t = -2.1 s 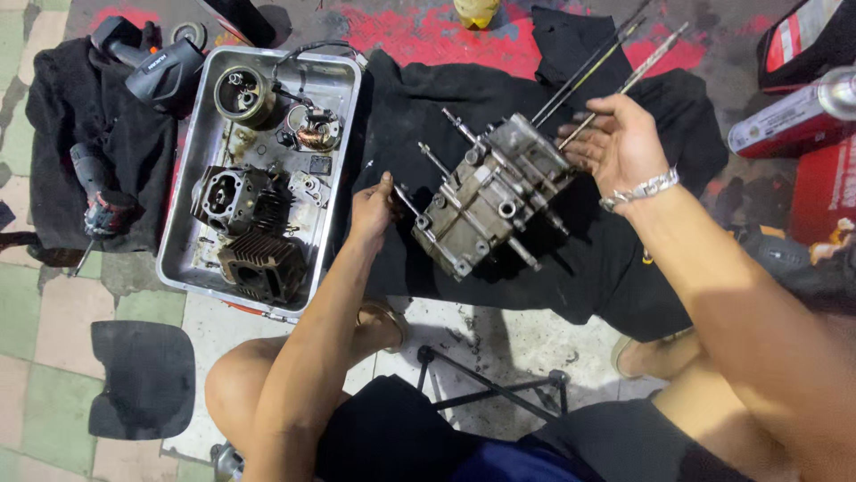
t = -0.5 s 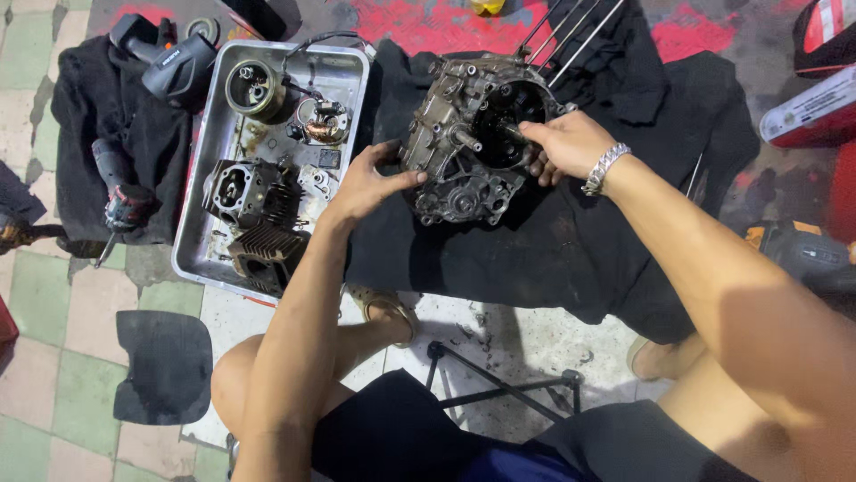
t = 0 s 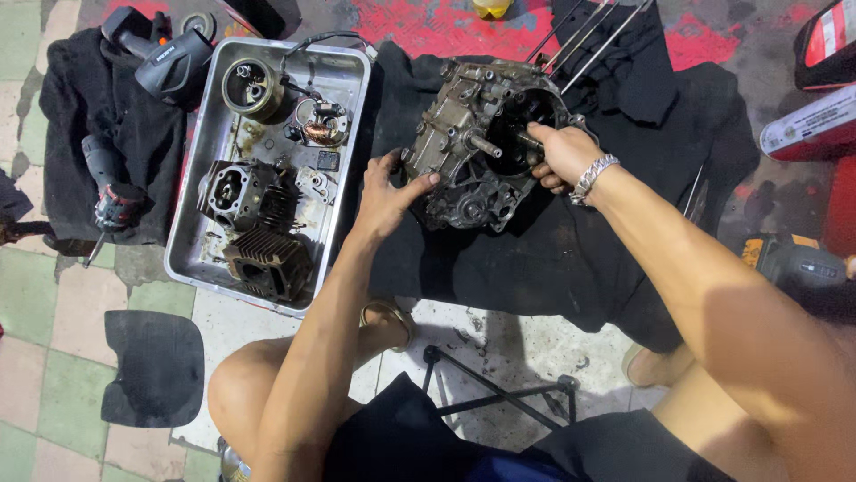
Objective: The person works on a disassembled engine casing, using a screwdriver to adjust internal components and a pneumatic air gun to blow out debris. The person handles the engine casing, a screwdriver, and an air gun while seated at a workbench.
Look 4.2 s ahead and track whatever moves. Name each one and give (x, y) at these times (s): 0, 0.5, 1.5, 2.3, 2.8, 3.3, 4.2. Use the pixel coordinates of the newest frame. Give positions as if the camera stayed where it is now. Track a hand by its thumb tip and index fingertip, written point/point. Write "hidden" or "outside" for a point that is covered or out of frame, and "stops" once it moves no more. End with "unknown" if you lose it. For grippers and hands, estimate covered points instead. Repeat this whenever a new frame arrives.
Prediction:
metal engine casing with long studs: (492, 141) (490, 151) (472, 186) (453, 157) stops
small black rag: (623, 64) (623, 64) (623, 64) (623, 64) (623, 64) (618, 21) (493, 361)
left hand: (435, 183)/(396, 154) (447, 180)/(397, 162) (431, 180)/(409, 126) (328, 146)/(382, 134) (323, 126)/(360, 122) (309, 114)/(335, 107) (541, 255)/(539, 263)
right hand: (531, 126)/(538, 160) (527, 140)/(526, 177) (511, 203)/(507, 240) (577, 174)/(515, 212) (619, 71)/(652, 5) (694, 90)/(720, 70) (550, 319)/(547, 292)

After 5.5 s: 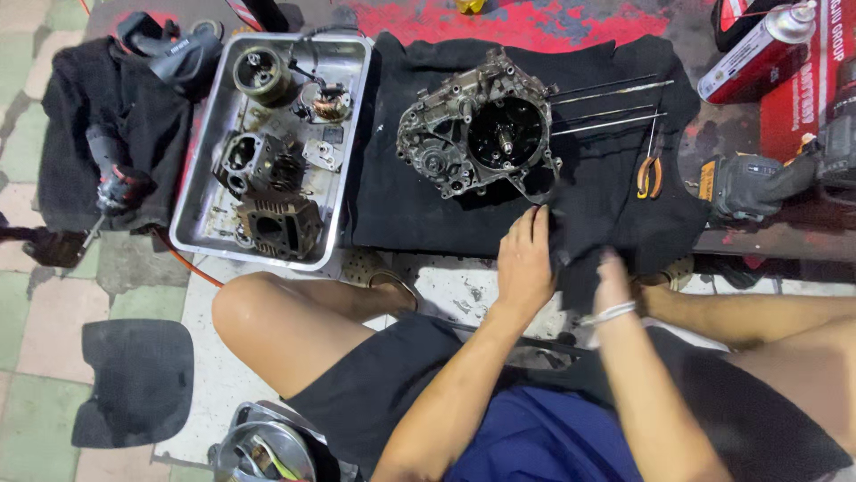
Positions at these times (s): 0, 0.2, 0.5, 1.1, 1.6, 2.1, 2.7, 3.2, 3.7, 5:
small black rag: (578, 268) (584, 269) (607, 275) (577, 245) (587, 236) (608, 196) stops
left hand: (563, 252)/(559, 228) (567, 269)/(568, 253) (591, 273)/(595, 229) (565, 235)/(553, 231) (543, 221)/(540, 229) (475, 199)/(470, 209) (480, 196)/(474, 207) (482, 196)/(474, 207) (472, 219)/(472, 214) (476, 212)/(482, 214)
right hand: (601, 244)/(590, 236) (581, 257)/(575, 241) (576, 266)/(577, 252) (580, 267)/(574, 268) (582, 232)/(597, 224) (592, 210)/(637, 173) (566, 231)/(591, 199) (564, 233)/(592, 197) (549, 235)/(590, 194) (504, 251)/(513, 226)

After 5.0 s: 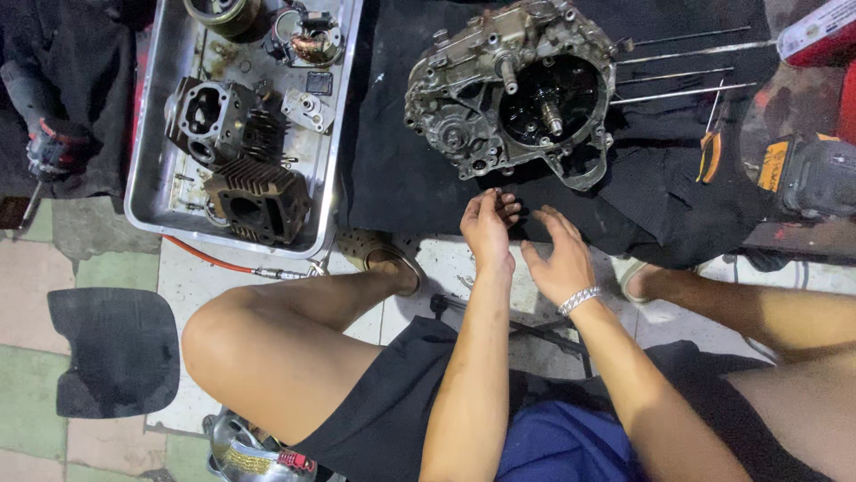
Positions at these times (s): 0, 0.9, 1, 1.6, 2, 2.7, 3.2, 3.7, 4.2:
metal engine casing with long studs: (514, 94) (513, 89) (510, 94) (511, 101) (539, 97) (536, 97) (534, 98) (525, 105) (519, 105)
left hand: (491, 192)/(498, 193) (502, 195)/(508, 198) (504, 193)/(511, 197) (504, 188)/(512, 193) (546, 123)/(571, 145) (508, 152)/(516, 174) (497, 154)/(505, 175) stops
right hand: (526, 244)/(537, 213) (559, 124)/(570, 161) (557, 126)/(566, 158) (560, 147)/(579, 154) (588, 146)/(596, 159) (555, 174)/(556, 196) (548, 178)/(559, 193) (554, 175)/(546, 202) (545, 178)/(553, 198)

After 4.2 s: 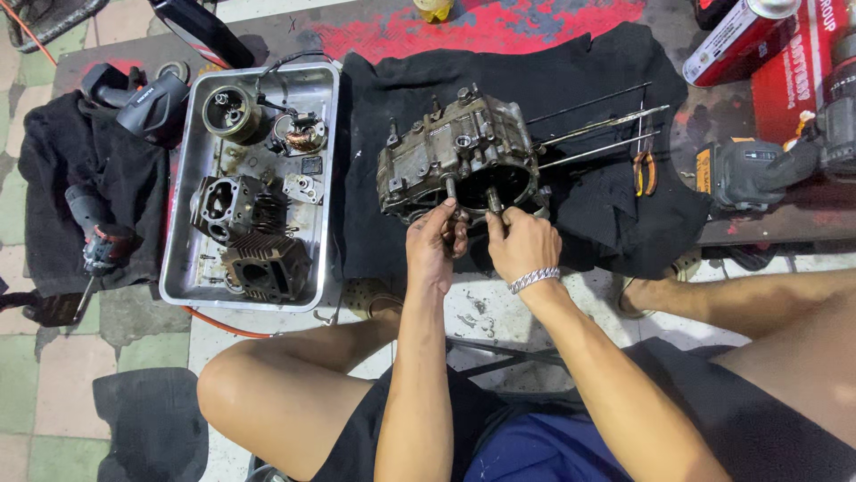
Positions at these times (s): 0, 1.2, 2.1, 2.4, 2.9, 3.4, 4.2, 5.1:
metal engine casing with long studs: (459, 161) (457, 155) (459, 137) stops
orange-handled pliers: (646, 166) (646, 166) (646, 166) (646, 166) (646, 166) (646, 166) (646, 166) (647, 146)
left hand: (448, 200)/(457, 216) (443, 184)/(457, 202) (465, 221)/(471, 217) (478, 219)/(472, 207) (493, 219)/(474, 203) (479, 218)/(481, 219) (488, 222)/(494, 226) (499, 234)/(503, 234)
right hand: (490, 212)/(503, 228) (495, 198)/(501, 228) (508, 232)/(519, 238) (512, 239)/(523, 246) (514, 243)/(521, 250) (517, 234)/(519, 233) (512, 238)/(516, 238) (638, 177)/(652, 168)

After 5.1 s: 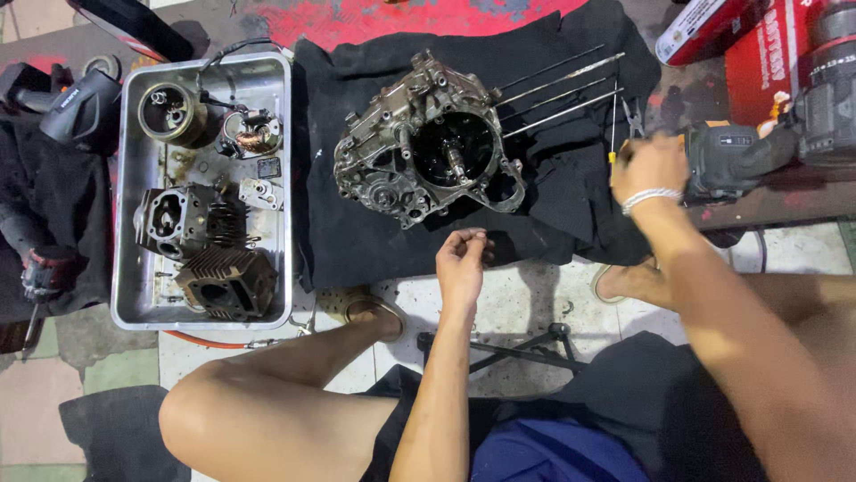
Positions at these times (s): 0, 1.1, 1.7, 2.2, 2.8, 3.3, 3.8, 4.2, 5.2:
metal engine casing with long studs: (423, 145) (423, 145) (423, 145) (392, 136) (402, 143) (403, 143) (405, 143) (409, 141) (412, 140)
long yellow-handled screwdriver: (614, 127) (487, 224) (465, 199) (468, 197) (458, 212) (457, 205) (456, 204) (467, 196) (469, 201)
left hand: (481, 234)/(484, 233) (489, 214)/(498, 237) (467, 196)/(480, 216) (392, 200)/(363, 184) (392, 200)/(382, 199) stops
right hand: (625, 161)/(639, 151) (514, 241)/(520, 235) (496, 211)/(504, 204) (505, 207)/(497, 222) (488, 225)/(487, 227) (489, 216)/(485, 236) (484, 215)/(485, 223) (493, 208)/(494, 217) (495, 213)/(501, 216)

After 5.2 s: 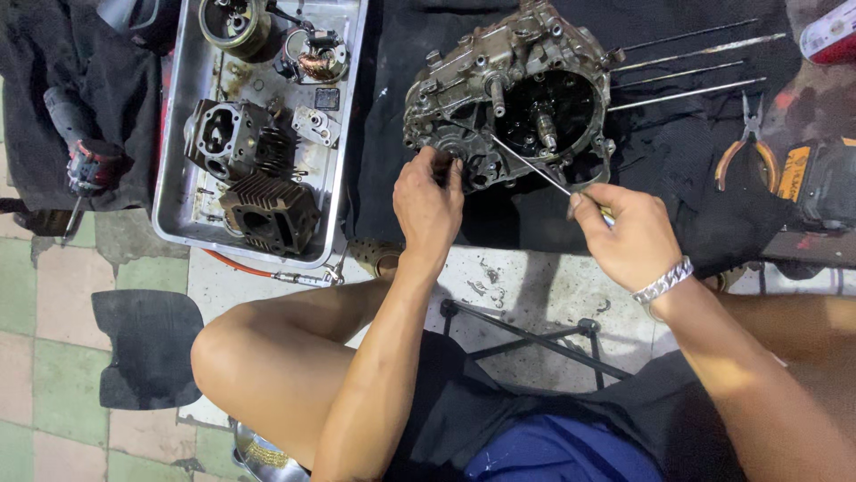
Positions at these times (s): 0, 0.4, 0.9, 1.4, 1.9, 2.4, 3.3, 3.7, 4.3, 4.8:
long yellow-handled screwdriver: (555, 183) (557, 179) (559, 182) (549, 181) (506, 192) (500, 192) (508, 179) (530, 171) (533, 172) (520, 179)
right hand: (575, 199)/(576, 203) (572, 192)/(575, 193) (575, 197)/(583, 193) (561, 196)/(573, 202) (517, 216)/(515, 228) (505, 221)/(503, 232) (518, 205)/(518, 210) (545, 194)/(549, 194) (554, 191)/(553, 213) (532, 196)/(534, 196)

